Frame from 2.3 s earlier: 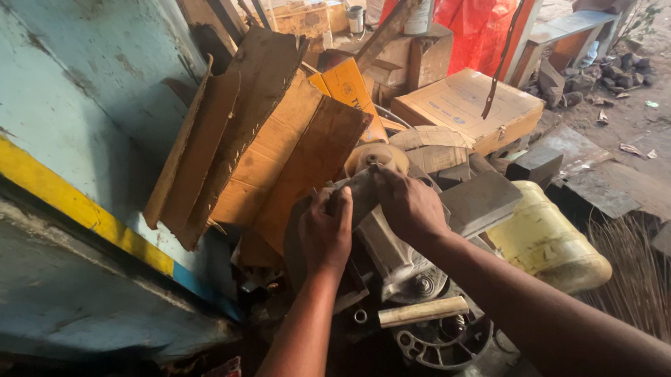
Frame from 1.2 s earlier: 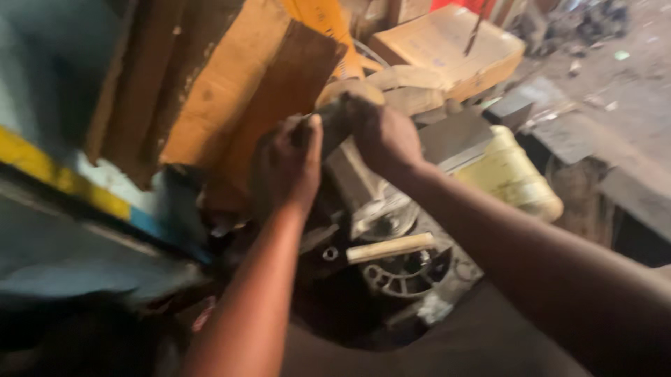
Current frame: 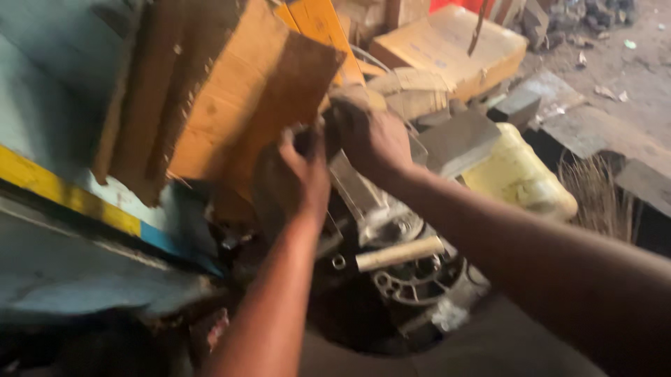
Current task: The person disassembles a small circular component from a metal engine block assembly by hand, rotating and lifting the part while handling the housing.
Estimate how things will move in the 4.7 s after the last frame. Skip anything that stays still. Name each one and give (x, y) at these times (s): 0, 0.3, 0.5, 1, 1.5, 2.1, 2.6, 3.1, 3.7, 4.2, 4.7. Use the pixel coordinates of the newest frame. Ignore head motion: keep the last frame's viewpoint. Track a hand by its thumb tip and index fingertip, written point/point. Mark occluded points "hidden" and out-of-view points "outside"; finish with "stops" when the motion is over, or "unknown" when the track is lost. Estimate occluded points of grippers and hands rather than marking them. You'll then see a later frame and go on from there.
curved grey metal plate with small holes: (330, 134) (333, 148) (334, 141) (328, 129) (337, 137) (339, 135) (330, 137) (343, 143) (329, 142) stops
left hand: (318, 118)/(310, 135) (325, 130)/(314, 149) (320, 123)/(316, 137) (312, 119)/(312, 136) (316, 128)/(315, 141) (327, 134)/(320, 143) (308, 140)/(313, 142) (313, 138)/(321, 152) (312, 138)/(314, 133) (301, 139)/(305, 136) (306, 132)/(315, 143)
right hand: (338, 113)/(333, 103) (333, 117)/(337, 118) (344, 132)/(337, 125) (345, 112)/(345, 112) (355, 124)/(350, 113) (354, 158)/(346, 130) (344, 165)/(331, 125) (377, 146)/(376, 125) (342, 147)/(334, 127) (336, 170)/(336, 120) (305, 214)/(326, 126)

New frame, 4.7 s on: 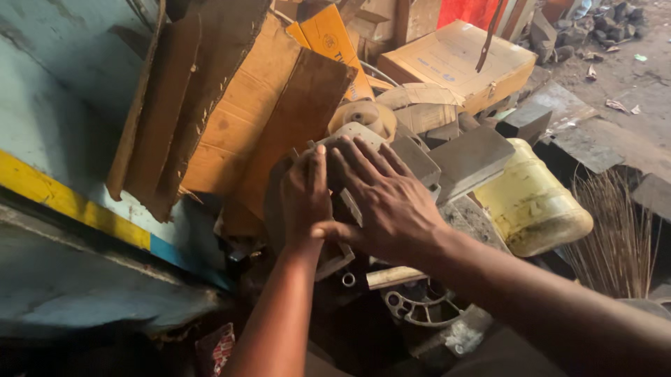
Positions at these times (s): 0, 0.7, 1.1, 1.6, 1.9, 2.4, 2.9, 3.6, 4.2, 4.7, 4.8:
curved grey metal plate with small holes: (341, 152) (335, 164) (334, 161) (337, 157) (339, 158) (341, 154) (345, 159) (339, 166) (345, 154) stops
left hand: (320, 147)/(328, 157) (316, 157)/(331, 157) (316, 161)/(330, 163) (311, 157)/(327, 161) (314, 159)/(329, 156) (314, 154)/(333, 158) (318, 149)/(323, 152) (304, 162)/(313, 153) (324, 152)/(332, 163) (314, 154)/(325, 165) (323, 162)/(328, 156)
right hand: (319, 227)/(340, 141) (319, 207)/(342, 132) (320, 204)/(337, 128) (334, 206)/(360, 139) (342, 176)/(360, 124) (336, 169)/(356, 135) (342, 194)/(355, 137) (331, 226)/(330, 143) (338, 190)/(364, 125) (327, 172)/(359, 121) (326, 176)/(354, 130)

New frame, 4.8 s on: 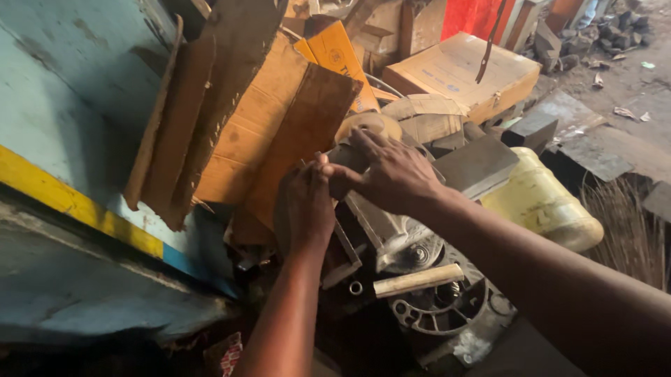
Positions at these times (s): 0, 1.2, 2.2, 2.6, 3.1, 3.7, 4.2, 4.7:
curved grey metal plate with small holes: (347, 160) (347, 160) (357, 165) (356, 163) (341, 162) (344, 161) (336, 171) (331, 170)
left hand: (326, 167)/(330, 161) (318, 157)/(324, 160) (333, 162)/(332, 175) (326, 164)/(333, 174) (331, 166)/(329, 169) (318, 166)/(320, 163) (323, 177)/(313, 154) (330, 171)/(318, 147)
right hand: (328, 180)/(355, 135) (343, 219)/(361, 147) (370, 190)/(387, 152) (354, 184)/(374, 150) (323, 194)/(351, 162) (339, 187)/(354, 156) (319, 201)/(343, 137) (321, 222)/(332, 140)

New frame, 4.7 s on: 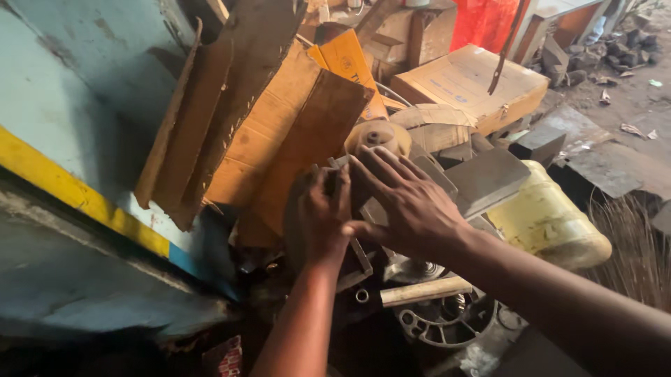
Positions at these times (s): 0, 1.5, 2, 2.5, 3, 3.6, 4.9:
left hand: (356, 187)/(346, 164) (367, 216)/(340, 182) (343, 189)/(348, 193) (348, 186)/(350, 197) (344, 185)/(346, 199) (339, 186)/(343, 191) (339, 181)/(345, 194)
right hand: (348, 236)/(362, 157) (365, 225)/(379, 155) (372, 196)/(395, 148) (376, 193)/(398, 157) (376, 194)/(400, 161) (369, 218)/(396, 163) (400, 171)/(397, 169)

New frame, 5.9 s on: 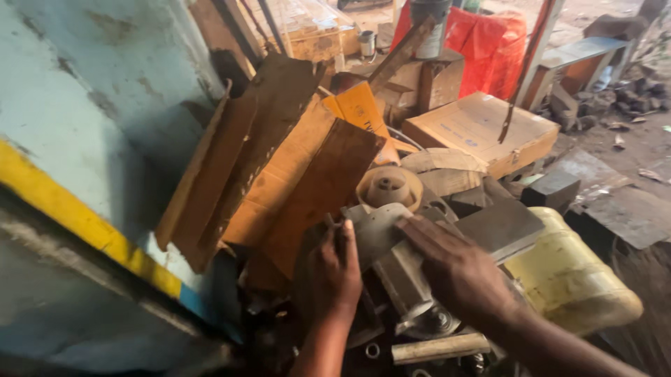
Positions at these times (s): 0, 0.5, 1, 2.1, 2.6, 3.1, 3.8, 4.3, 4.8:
left hand: (348, 223)/(349, 226) (349, 224)/(349, 225) (357, 225)/(359, 234) (368, 242)/(369, 223) (358, 238)/(358, 215) (359, 236)/(360, 213) (356, 227)/(360, 211) (357, 243)/(356, 217) (355, 236)/(355, 212)
right hand: (427, 259)/(405, 219) (410, 220)/(386, 203) (416, 220)/(401, 203) (379, 246)/(406, 187) (389, 208)/(392, 198) (387, 213)/(382, 213) (382, 249)/(371, 223) (395, 229)/(387, 201) (402, 212)/(387, 205)

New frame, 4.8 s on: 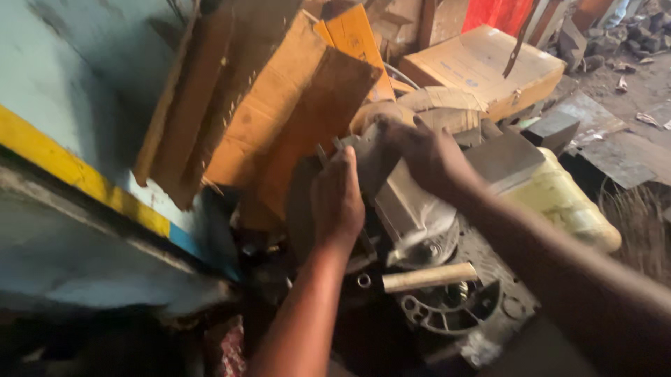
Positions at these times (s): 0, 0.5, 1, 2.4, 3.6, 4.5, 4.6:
left hand: (348, 172)/(348, 146) (347, 164)/(348, 139) (354, 166)/(355, 144) (342, 164)/(356, 157) stops
right hand: (399, 145)/(383, 139) (391, 145)/(376, 132) (382, 133)/(373, 114) (374, 210)/(356, 177) (412, 163)/(399, 145) (404, 199)/(392, 169) (408, 197)/(400, 162)

